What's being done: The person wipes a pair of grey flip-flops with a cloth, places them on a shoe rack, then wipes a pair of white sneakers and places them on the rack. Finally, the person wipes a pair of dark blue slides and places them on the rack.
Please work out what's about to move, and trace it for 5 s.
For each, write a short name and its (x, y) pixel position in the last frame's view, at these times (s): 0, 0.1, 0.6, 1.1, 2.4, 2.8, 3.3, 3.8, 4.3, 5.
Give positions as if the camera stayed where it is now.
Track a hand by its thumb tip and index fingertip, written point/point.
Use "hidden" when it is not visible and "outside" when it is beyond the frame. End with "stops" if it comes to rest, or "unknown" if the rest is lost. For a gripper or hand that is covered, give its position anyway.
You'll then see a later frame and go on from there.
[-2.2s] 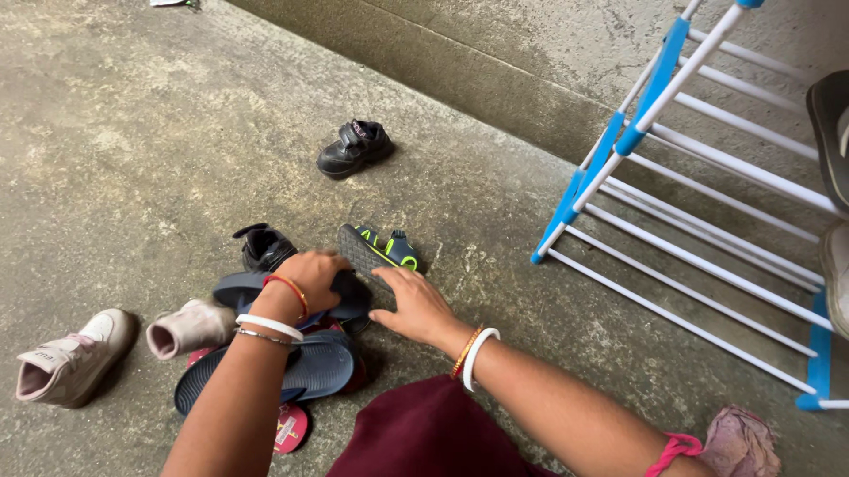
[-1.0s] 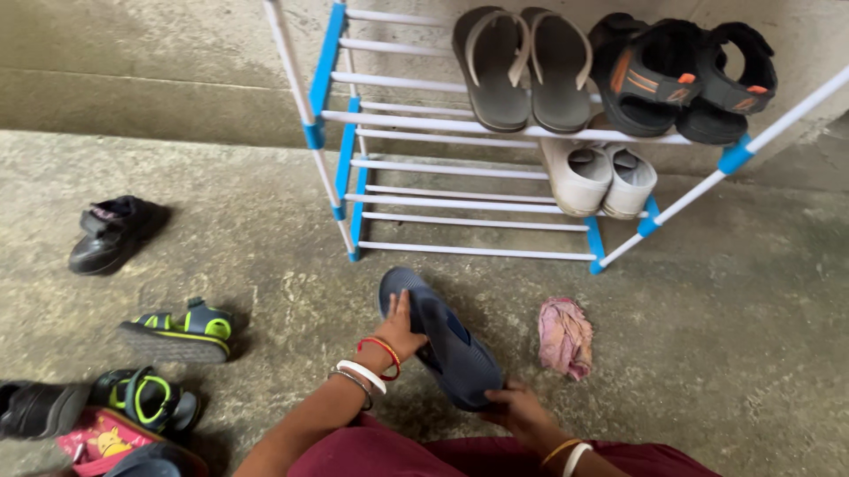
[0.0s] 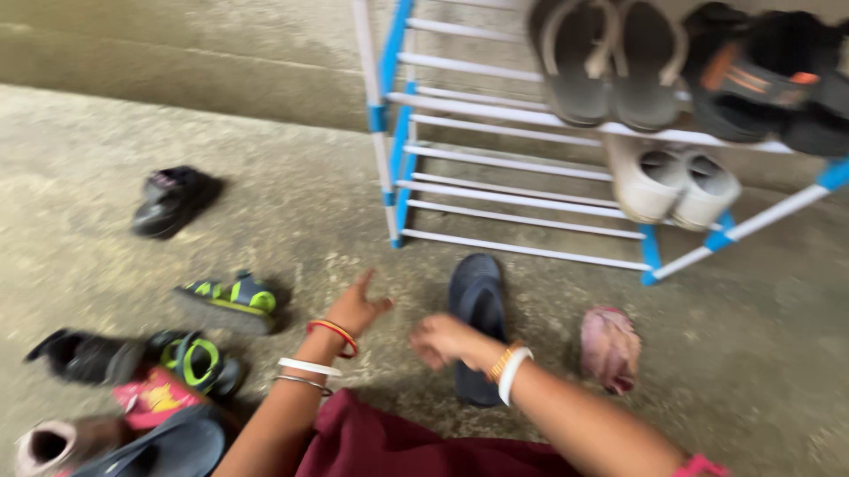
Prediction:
dark blue flip-flop: (157, 449) (157, 449) (130, 463) (152, 447) (525, 304) (514, 332) (519, 348) stops
pink cloth: (609, 348) (609, 348) (609, 348) (609, 348) (609, 348) (609, 348) (588, 340) (537, 279) (536, 282) (525, 282)
left hand: (389, 306)/(368, 271) (350, 286)/(323, 255) (148, 409)/(85, 416) (161, 460)/outside (532, 274)/(516, 243) (508, 331)/(493, 285) (505, 340)/(507, 295) (487, 345)/(503, 305) (497, 350)/(508, 307) (500, 333)/(500, 301)
right hand: (415, 339)/(415, 346) (366, 319)/(367, 326) (159, 382)/(158, 360) (198, 408)/(176, 390) (556, 290)/(552, 289) (533, 323)/(541, 313) (581, 365)/(579, 340) (537, 313)/(522, 292) (547, 309)/(532, 293) (537, 305)/(526, 298)

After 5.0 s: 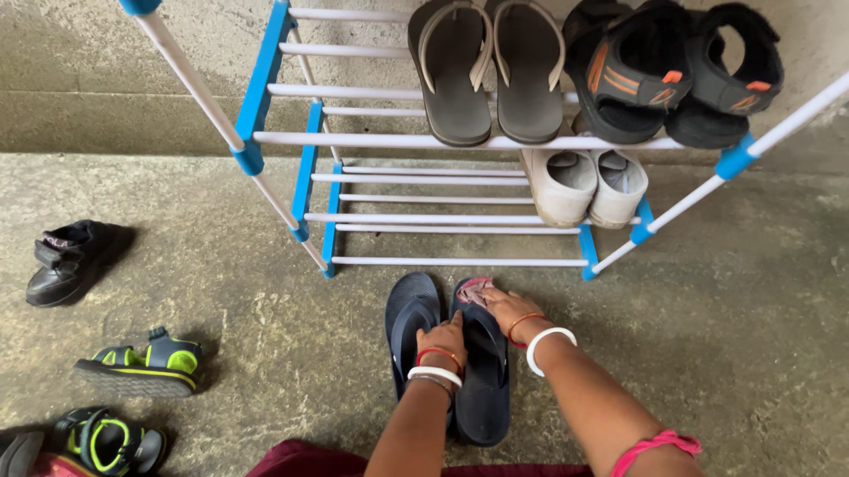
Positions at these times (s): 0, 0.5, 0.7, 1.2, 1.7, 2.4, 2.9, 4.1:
dark blue flip-flop: (480, 360) (480, 363) (482, 363) (481, 361) (480, 359) (477, 361) (459, 299) (482, 308)
pink cloth: (476, 291) (474, 274) (468, 291) (482, 278) (495, 305) (492, 327) (470, 289) (510, 258)
left hand: (458, 346)/(456, 311) (464, 350)/(455, 313) (465, 350)/(455, 315) (465, 349)/(456, 318) (460, 345)/(455, 311) (459, 336)/(456, 320) (452, 271)/(450, 270) (490, 280)/(476, 284)
right hand: (496, 310)/(485, 303) (487, 290)/(478, 278) (483, 298)/(478, 287) (485, 298)/(493, 291) (492, 312)/(490, 300) (495, 342)/(500, 313) (481, 317)/(472, 301) (527, 283)/(510, 258)

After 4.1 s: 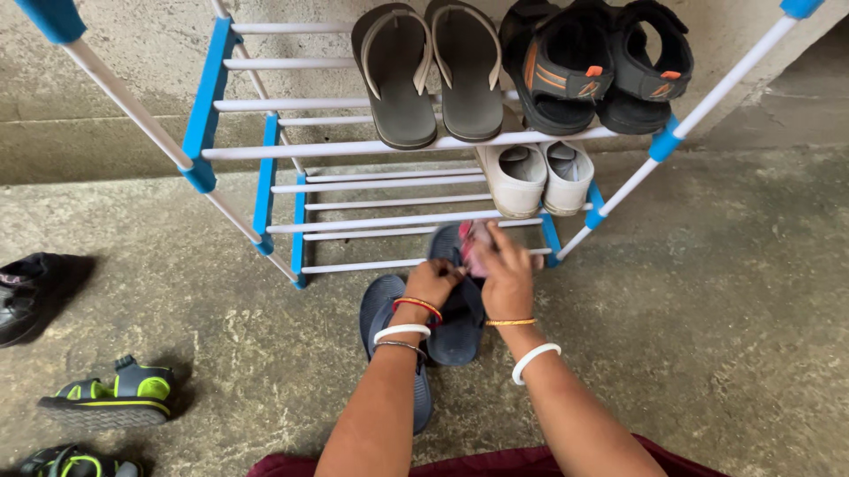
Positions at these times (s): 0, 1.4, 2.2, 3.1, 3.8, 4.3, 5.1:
dark blue flip-flop: (458, 298) (479, 301) (484, 299) (477, 306) (478, 305) (466, 303) (466, 340)
pink cloth: (476, 248) (499, 234) (525, 279) (513, 262) (487, 235) (483, 251) (463, 265)
left hand: (463, 270)/(450, 275) (492, 283)/(479, 287) (493, 283)/(480, 285) (486, 288)/(472, 298) (487, 292)/(480, 291) (470, 287)/(461, 294) (470, 305)/(465, 300)
right hand: (497, 270)/(479, 247) (510, 250)/(511, 224) (522, 288)/(532, 266) (510, 273)/(507, 258) (498, 258)/(490, 242) (490, 283)/(483, 272) (477, 276)/(465, 264)

